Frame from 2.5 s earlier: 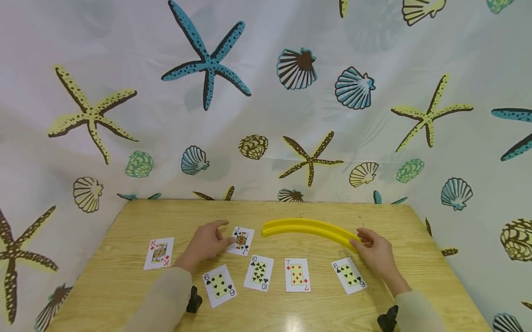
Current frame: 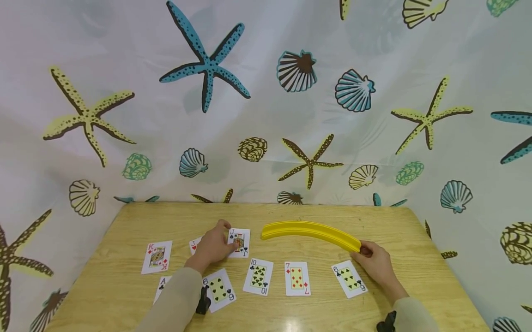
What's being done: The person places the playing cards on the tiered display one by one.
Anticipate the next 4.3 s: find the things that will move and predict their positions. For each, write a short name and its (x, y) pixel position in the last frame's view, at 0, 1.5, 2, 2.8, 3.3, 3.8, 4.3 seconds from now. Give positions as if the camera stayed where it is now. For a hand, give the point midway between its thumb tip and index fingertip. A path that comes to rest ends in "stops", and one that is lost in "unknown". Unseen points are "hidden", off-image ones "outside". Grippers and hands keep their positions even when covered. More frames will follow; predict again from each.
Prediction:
jack of clubs playing card: (239, 243) (266, 225) (287, 225) (316, 226) (336, 229) (343, 229) (351, 229)
left hand: (225, 228) (248, 212) (266, 213) (293, 212) (310, 214) (317, 214) (325, 215)

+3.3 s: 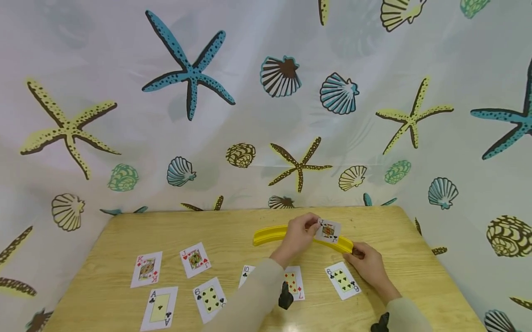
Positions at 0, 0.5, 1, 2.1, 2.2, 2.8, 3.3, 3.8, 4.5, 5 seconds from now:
jack of clubs playing card: (328, 231) (335, 231) (343, 230) stops
left hand: (302, 217) (308, 217) (316, 217) (315, 219) (315, 219) (313, 217) (289, 214) (254, 215) (199, 227) (181, 243)

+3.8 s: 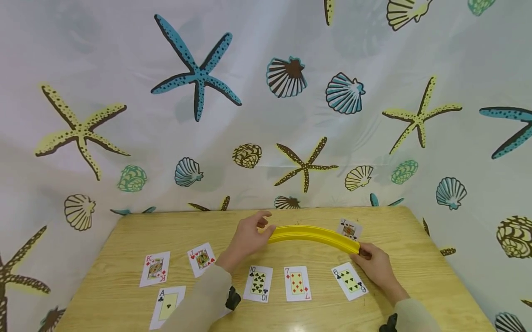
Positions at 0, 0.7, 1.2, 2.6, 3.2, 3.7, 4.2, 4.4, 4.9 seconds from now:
jack of hearts playing card: (202, 259) (202, 259) (202, 259) (202, 260) (202, 259) (202, 258) (206, 255) (208, 250) (229, 243)
left hand: (260, 215) (206, 227) (188, 242) (189, 249) (189, 247) (188, 246) (188, 236) (191, 233) (212, 228)

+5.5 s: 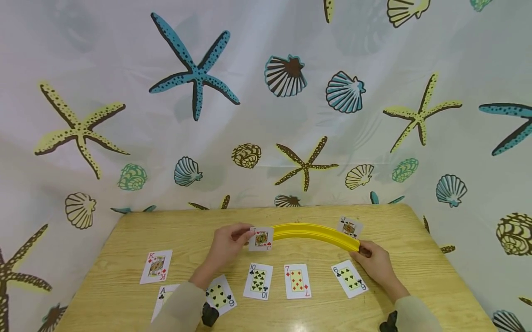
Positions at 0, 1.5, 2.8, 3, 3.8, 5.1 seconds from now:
jack of hearts playing card: (261, 239) (315, 238) (346, 242) stops
left hand: (242, 224) (291, 223) (321, 226) (321, 227) (321, 227) (299, 213)

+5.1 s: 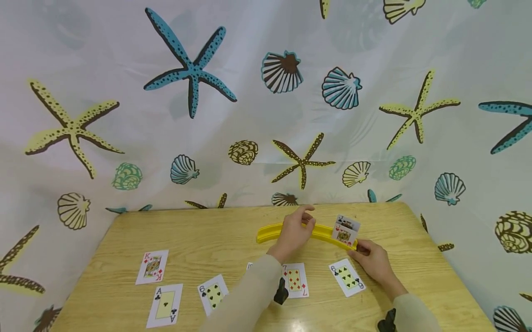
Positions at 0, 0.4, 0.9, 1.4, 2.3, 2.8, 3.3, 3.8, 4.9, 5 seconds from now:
left hand: (297, 209) (274, 207) (243, 209) (207, 221) (160, 244) (153, 248) (153, 249) (152, 249) stops

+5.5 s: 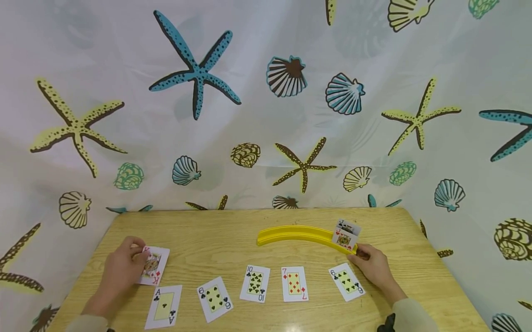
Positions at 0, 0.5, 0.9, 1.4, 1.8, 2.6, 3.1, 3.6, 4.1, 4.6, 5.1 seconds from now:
king of diamonds playing card: (153, 265) (164, 252) (181, 245) (202, 238) (221, 235) (254, 227) (268, 226) (287, 224) (301, 222) (308, 222) (315, 220)
left hand: (145, 240) (159, 230) (170, 226) (189, 222) (205, 221) (236, 214) (250, 214) (266, 212) (279, 211) (286, 211) (293, 208)

